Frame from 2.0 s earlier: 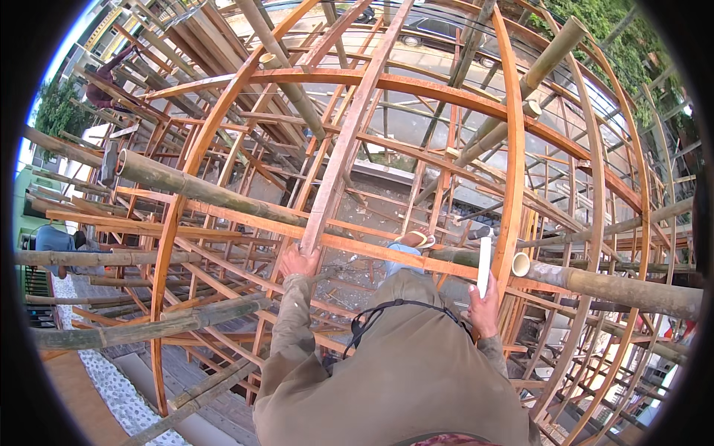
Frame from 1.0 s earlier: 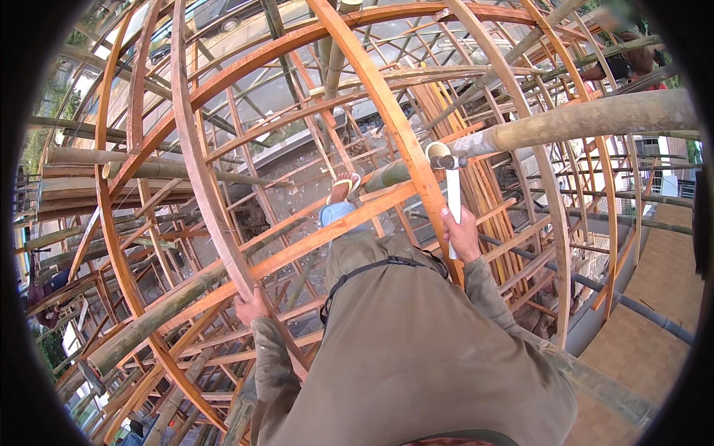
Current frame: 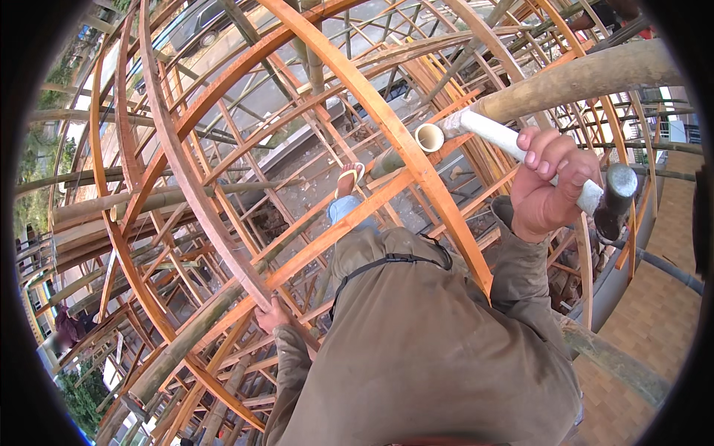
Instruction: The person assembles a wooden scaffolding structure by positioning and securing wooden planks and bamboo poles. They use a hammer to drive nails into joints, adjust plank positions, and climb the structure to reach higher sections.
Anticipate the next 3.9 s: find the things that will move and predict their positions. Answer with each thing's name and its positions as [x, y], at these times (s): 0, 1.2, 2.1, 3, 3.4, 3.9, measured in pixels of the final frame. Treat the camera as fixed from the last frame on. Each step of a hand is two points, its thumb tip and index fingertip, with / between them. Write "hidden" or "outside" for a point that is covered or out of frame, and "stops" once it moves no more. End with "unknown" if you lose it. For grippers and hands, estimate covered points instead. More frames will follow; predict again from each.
white-handled claw hammer: [547, 163] [436, 174] [420, 186] [423, 195] [427, 190] [447, 194]
long pinkish-brown wooden plank: [192, 192] [188, 193] [174, 175] [175, 186] [183, 196] [209, 221]
right hand: [574, 173]/[554, 175] [428, 182]/[438, 176] [415, 198]/[424, 186] [416, 204]/[425, 187] [417, 200]/[425, 189] [429, 191]/[438, 188]

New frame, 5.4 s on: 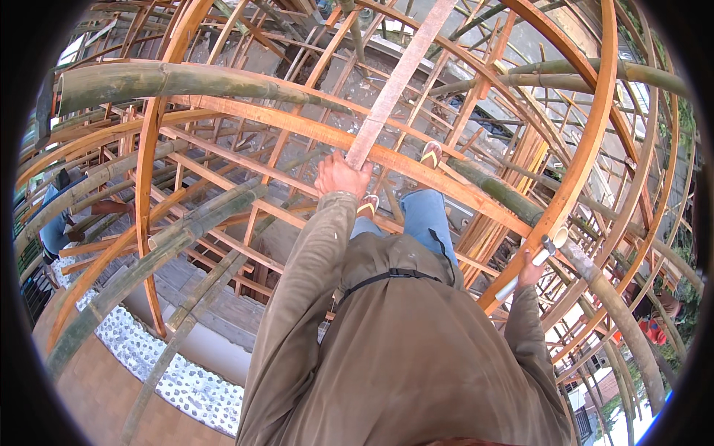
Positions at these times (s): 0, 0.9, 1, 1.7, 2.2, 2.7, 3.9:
white-handled claw hammer: [531, 265] hidden hidden [550, 256] [541, 254] hidden [349, 249]
long pinkish-brown wooden plank: [411, 61] [407, 83] [406, 86] [435, 58] [431, 38] [425, 40] [426, 9]
left hand: [366, 163]/[342, 161] [365, 178]/[343, 174] [367, 178]/[344, 173] [377, 169]/[354, 162] [370, 165]/[349, 160] [374, 155]/[353, 149] [313, 237]/[320, 242]
right hand: [528, 251]/[532, 250] [525, 235]/[534, 234] [527, 236]/[535, 234] [526, 260]/[533, 259] [539, 261]/[544, 261] [540, 224]/[544, 226] [360, 214]/[357, 193]

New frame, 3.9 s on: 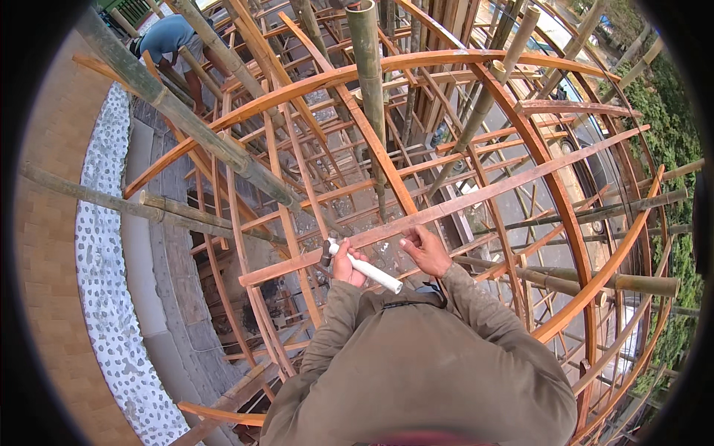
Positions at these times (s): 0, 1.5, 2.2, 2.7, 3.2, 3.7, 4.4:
white-handled claw hammer: [359, 265] [312, 334] [386, 244] [399, 245] [403, 226] [348, 221] [333, 219]
small sledgehammer with black and yellow handle: hidden outside [433, 229] [456, 210] [456, 216] [518, 250] [496, 259]
long pinkish-brown wooden plank: [480, 195] [480, 195] [480, 195] [480, 195] [480, 195] [467, 188] [467, 164]
left hand: [345, 237]/[347, 244] [289, 320]/[296, 325] [407, 252]/[403, 237] [420, 266]/[424, 240] [428, 241]/[425, 222] [359, 234]/[346, 227] [348, 232]/[333, 220]

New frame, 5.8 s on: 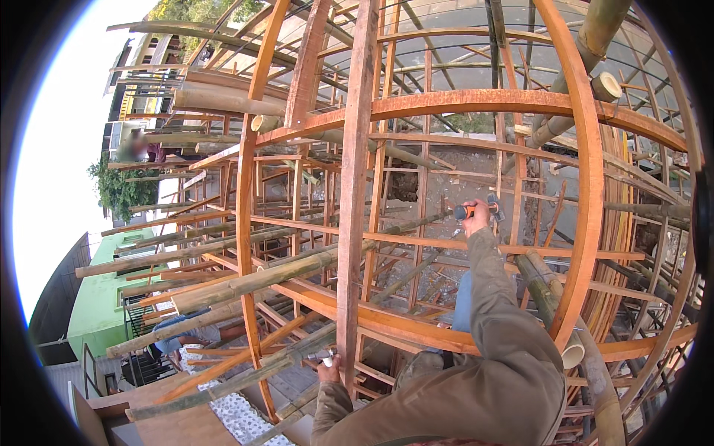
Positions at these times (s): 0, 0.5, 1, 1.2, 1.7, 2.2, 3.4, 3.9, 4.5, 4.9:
white-handled claw hammer: [327, 360] [319, 366] [333, 359] [333, 362] [349, 361] [353, 363] [341, 367] [342, 379] [359, 386] [360, 391]
small sledgehammer with black and yellow handle: [477, 210] [446, 220] [400, 211] [436, 244] [518, 271] [604, 160] [599, 176] stops
long pinkish-brown wooden plank: [353, 190] [357, 186] [360, 179] [358, 181] [351, 199] [349, 207] [337, 251] stops
left hand: [337, 354]/[336, 355] [329, 359]/[326, 357] [341, 355]/[333, 350] [340, 356]/[334, 352] [360, 355]/[360, 355] [366, 357]/[366, 358] [328, 352]/[334, 351] [324, 370]/[343, 369] [331, 381]/[341, 361] [334, 387]/[341, 373]
right hand: [471, 193]/[472, 198] [441, 213]/[444, 216] [394, 208]/[400, 214] [429, 238]/[432, 240] [502, 278]/[508, 268] [589, 159]/[593, 165] [463, 257]/[466, 228] [352, 389]/[347, 364] [367, 349]/[371, 350] [485, 338]/[485, 327]

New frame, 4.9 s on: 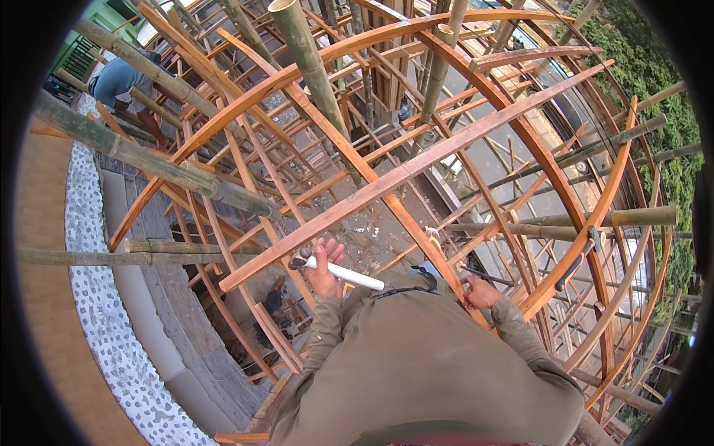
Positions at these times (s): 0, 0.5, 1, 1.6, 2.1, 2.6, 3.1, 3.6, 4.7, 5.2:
white-handled claw hammer: [337, 271] [322, 264] [337, 253] [347, 253] [353, 250] [347, 252] [345, 259] [349, 254] [445, 228] [482, 239]
long pinkish-brown wooden plank: [441, 151] [441, 151] [441, 151] [441, 151] [441, 151] [441, 151] [441, 151] [441, 151] [459, 137] [449, 152]
left hand: [317, 247]/[322, 239] [300, 235]/[304, 229] [325, 216]/[326, 211] [335, 219]/[338, 216] [343, 216]/[345, 213] [335, 219]/[338, 216] [332, 224]/[335, 221] [338, 220]/[340, 216] [367, 220]/[345, 188] [339, 233]/[324, 221]
right hand: [466, 295]/[462, 289] [435, 336]/[436, 334] [487, 302]/[484, 292] [438, 338]/[437, 332] [438, 343]/[435, 339] [448, 338]/[443, 337] [434, 332]/[436, 330] [427, 338]/[428, 333] [442, 260]/[445, 254] [468, 265]/[470, 261]

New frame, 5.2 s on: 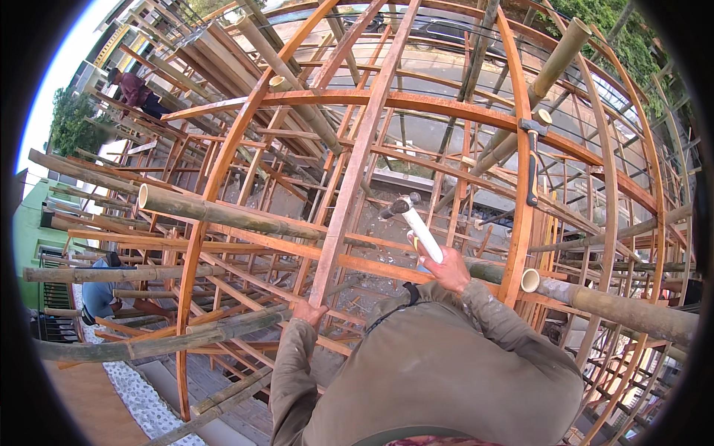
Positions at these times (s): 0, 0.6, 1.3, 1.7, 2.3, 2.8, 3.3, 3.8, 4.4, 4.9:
white-handled claw hammer: [419, 230] [419, 222] [444, 208] [448, 200] [446, 204] [452, 238] [390, 251] [369, 253] [360, 239] [364, 251]
long pinkish-brown wooden plank: [353, 176] [351, 163] [358, 160] [345, 164] stops
left hand: [320, 306]/[305, 304] [316, 313]/[304, 310] [322, 312]/[312, 308] [306, 301]/[299, 300] [303, 299]/[295, 293] [369, 272]/[363, 255] [388, 231]/[393, 242] [383, 252]/[379, 246] [374, 241]/[360, 234] [374, 250]/[365, 247]
right hand: [423, 261]/[426, 255] [424, 253]/[428, 250] [445, 239]/[451, 244] [446, 233]/[454, 240] [444, 237]/[449, 242] [444, 267]/[450, 268] [467, 282]/[484, 272] [502, 312]/[489, 322] [495, 306]/[515, 307] [490, 229]/[500, 215]

